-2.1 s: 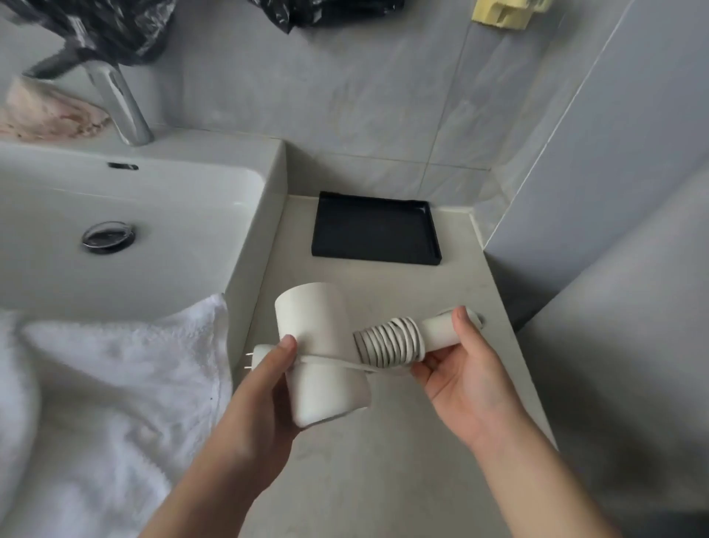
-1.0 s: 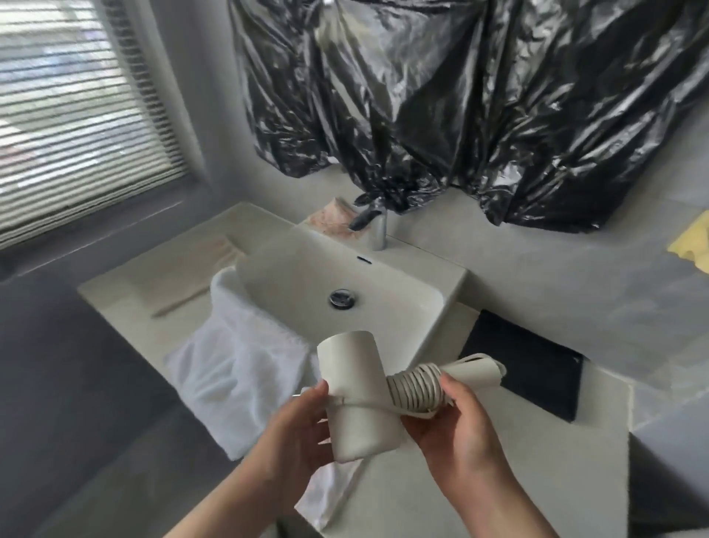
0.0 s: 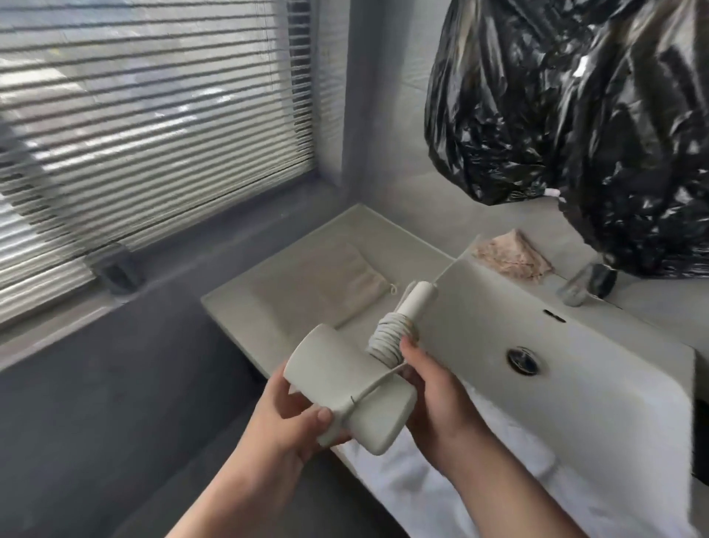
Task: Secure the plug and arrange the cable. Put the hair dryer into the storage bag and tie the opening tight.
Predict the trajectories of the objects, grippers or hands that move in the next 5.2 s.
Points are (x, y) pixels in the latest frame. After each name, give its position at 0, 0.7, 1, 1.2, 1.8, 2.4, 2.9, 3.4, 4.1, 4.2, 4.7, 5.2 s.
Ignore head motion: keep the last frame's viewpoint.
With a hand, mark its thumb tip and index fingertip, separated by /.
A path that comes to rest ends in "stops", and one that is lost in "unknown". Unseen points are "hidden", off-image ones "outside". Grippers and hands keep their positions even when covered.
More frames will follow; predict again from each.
white hair dryer with wrapped cord: (366, 375) (336, 279) (352, 251) (364, 249) (391, 270) (394, 292) (373, 330) (346, 314) (355, 295) (357, 292) (356, 291) (348, 299)
beige drawstring storage bag: (316, 286) (316, 286) (316, 286) (316, 286) (316, 286) (333, 275) (330, 267) (330, 257) (336, 252) (338, 251) (336, 249) (335, 259)
left hand: (336, 423)/(335, 356) (310, 265)/(318, 273) (335, 253)/(336, 260) (352, 254)/(351, 260) (333, 300)/(330, 289) (335, 294)/(340, 287) (341, 301)/(336, 300) (331, 283)/(331, 284) (318, 283)/(323, 278) (318, 285)/(323, 280) (319, 283)/(330, 280) (312, 297)/(301, 287)
right hand: (396, 341)/(373, 346) (344, 270)/(336, 276) (364, 238)/(375, 253) (378, 238)/(383, 260) (391, 267)/(412, 277) (391, 286)/(417, 304) (368, 328)/(398, 343) (347, 310)/(369, 321) (365, 286)/(376, 302) (367, 279)/(377, 299) (345, 279)/(359, 295) (344, 310)/(372, 281)

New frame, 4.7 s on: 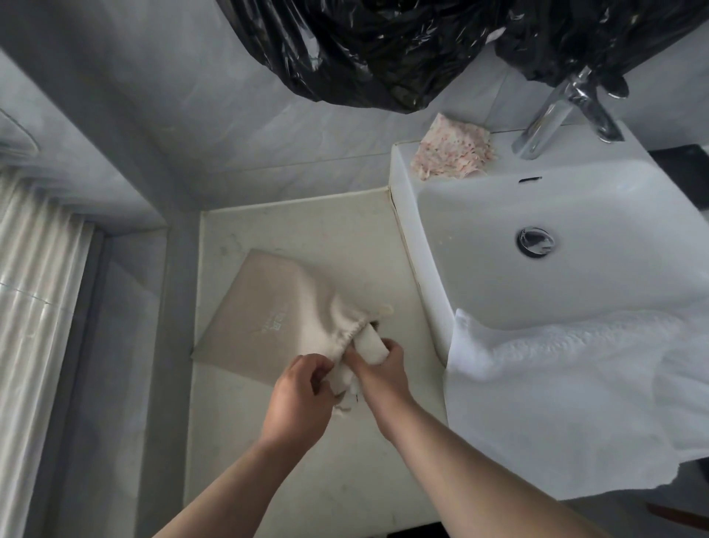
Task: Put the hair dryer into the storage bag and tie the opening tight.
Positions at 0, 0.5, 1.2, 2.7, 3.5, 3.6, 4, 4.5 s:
white hair dryer with wrapped cord: (367, 345) (360, 357) (331, 389) hidden hidden hidden hidden hidden
beige drawstring storage bag: (282, 319) (280, 326) (293, 317) (303, 318) (309, 325) (309, 327) (314, 335) (313, 333)
left hand: (322, 389)/(334, 373) (325, 406)/(291, 405) (276, 413)/(280, 404) (298, 373)/(296, 380) (275, 405)/(270, 418) (271, 410)/(264, 422) (246, 401)/(239, 418) (270, 405)/(276, 407)
right hand: (344, 348)/(368, 342) (373, 376)/(357, 308) (356, 369)/(372, 363) (335, 352)/(348, 370) (383, 387)/(382, 404) (381, 396)/(386, 411) (406, 403)/(436, 419) (426, 421)/(430, 420)

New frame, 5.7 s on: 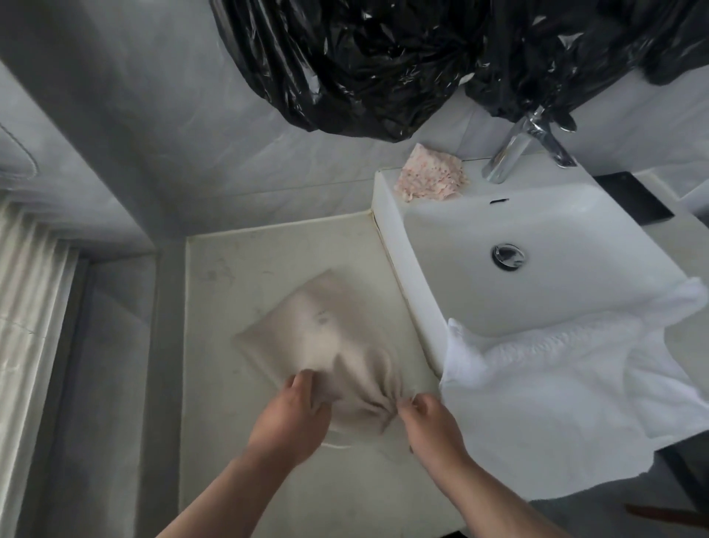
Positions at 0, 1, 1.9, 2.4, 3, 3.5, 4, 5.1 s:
beige drawstring storage bag: (325, 349) (338, 384) (472, 488) outside outside outside outside outside
left hand: (329, 400)/(317, 379) (284, 341)/(273, 351) (375, 433)/(383, 441) (647, 463)/(645, 469) (700, 319)/(706, 331) outside outside (653, 193)/(658, 203)
right hand: (400, 400)/(412, 424) (408, 373)/(395, 378) (586, 477)/(530, 459) outside outside outside outside outside

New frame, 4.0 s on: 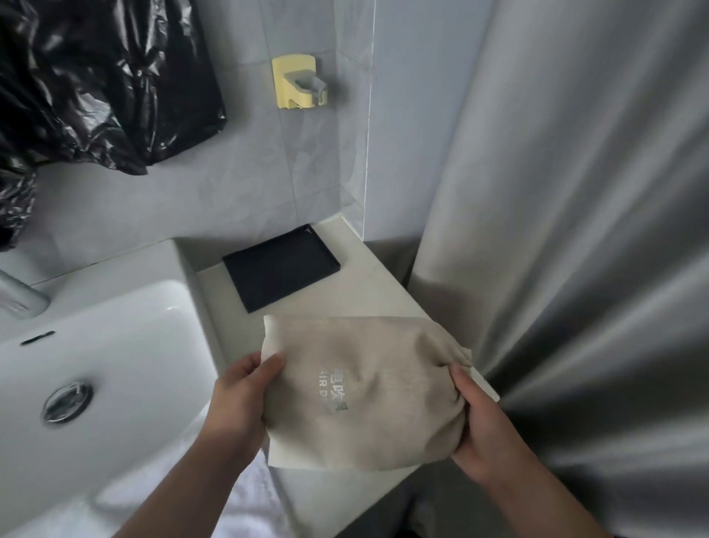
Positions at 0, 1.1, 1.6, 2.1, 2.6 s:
beige drawstring storage bag: (362, 392) (312, 259) (285, 260) stops
left hand: (284, 356)/(287, 368) (257, 267)/(266, 275) (234, 260)/(242, 267) (246, 258)/(224, 257) (255, 262)/(236, 258)
right hand: (450, 361)/(420, 357) (348, 215)/(340, 224) (307, 218)/(308, 234) (312, 221)/(320, 224) (308, 237)/(323, 235)

